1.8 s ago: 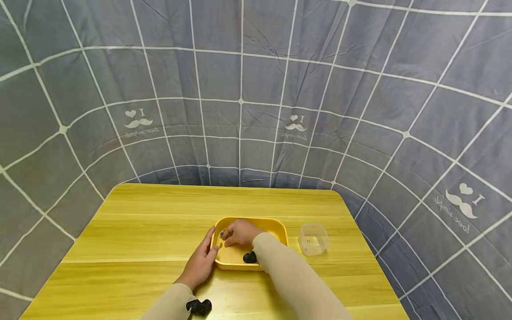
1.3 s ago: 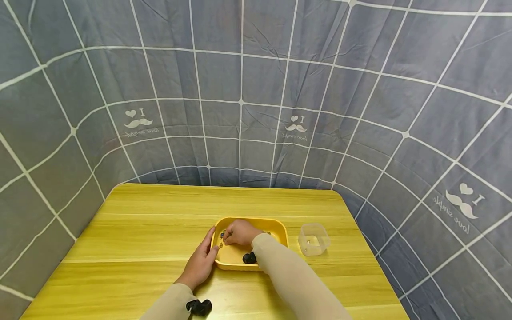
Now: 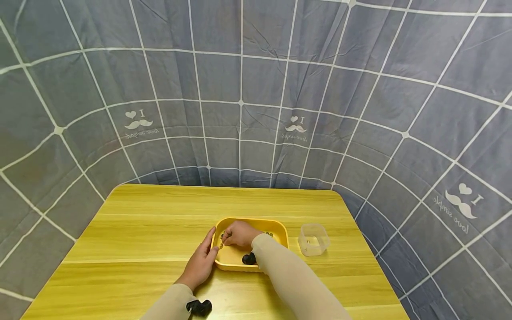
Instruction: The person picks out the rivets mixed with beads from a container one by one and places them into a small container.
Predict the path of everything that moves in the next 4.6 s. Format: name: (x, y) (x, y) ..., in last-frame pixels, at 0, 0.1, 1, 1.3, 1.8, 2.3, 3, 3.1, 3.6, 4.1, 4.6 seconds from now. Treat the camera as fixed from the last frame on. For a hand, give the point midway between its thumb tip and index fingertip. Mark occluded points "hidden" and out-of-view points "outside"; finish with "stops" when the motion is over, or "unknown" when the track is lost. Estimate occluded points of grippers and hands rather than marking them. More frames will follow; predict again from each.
small metal rivet: (223, 243) (223, 243) (227, 241) (229, 239) (228, 236) (231, 234) (236, 232) (237, 232) (239, 230) (248, 222) (262, 217)
right hand: (221, 245) (221, 245) (224, 242) (226, 240) (226, 237) (229, 236) (233, 234) (233, 234) (237, 231) (245, 224) (259, 218)

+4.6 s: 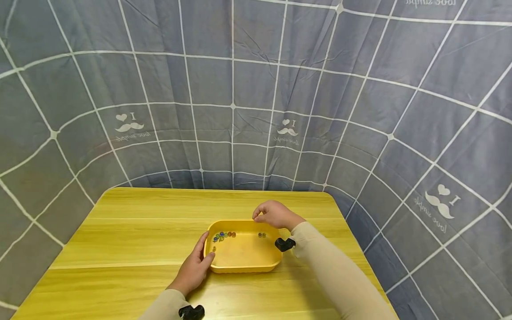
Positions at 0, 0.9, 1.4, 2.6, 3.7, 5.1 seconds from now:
small metal rivet: (254, 220) (272, 223) (283, 223) (304, 225) (306, 233) (304, 240)
right hand: (251, 221) (269, 224) (280, 223) (303, 226) (305, 235) (303, 240)

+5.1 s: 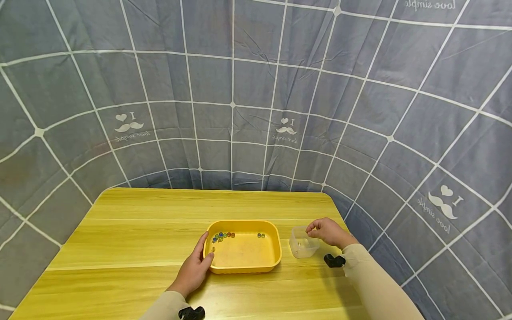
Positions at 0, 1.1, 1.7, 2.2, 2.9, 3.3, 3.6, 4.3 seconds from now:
right hand: (306, 235) (298, 222) (278, 211) (259, 212) (249, 221) (240, 223) (233, 226) (222, 228)

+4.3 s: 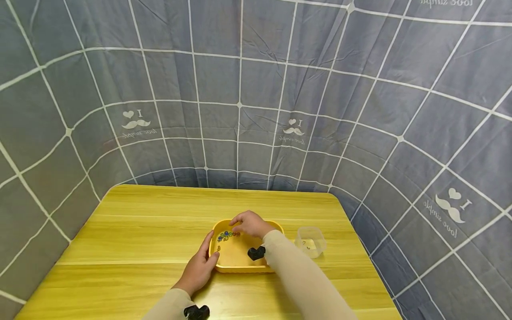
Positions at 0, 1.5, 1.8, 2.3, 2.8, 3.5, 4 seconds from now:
right hand: (227, 230) (218, 245) (218, 247) (214, 249) (219, 247) stops

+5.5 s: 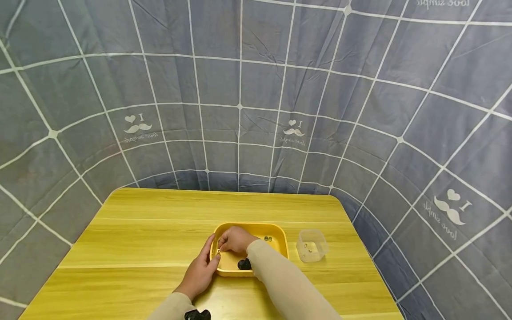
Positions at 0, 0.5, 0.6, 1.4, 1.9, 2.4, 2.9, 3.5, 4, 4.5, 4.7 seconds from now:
small metal rivet: (219, 251) (220, 250) (220, 250) (224, 247) (227, 243) (237, 234) (248, 228) (273, 223) (300, 222) (313, 229) (315, 230)
right hand: (217, 252) (218, 251) (218, 251) (221, 247) (225, 242) (235, 234) (245, 229) (270, 223) (297, 223) (311, 230) (313, 232)

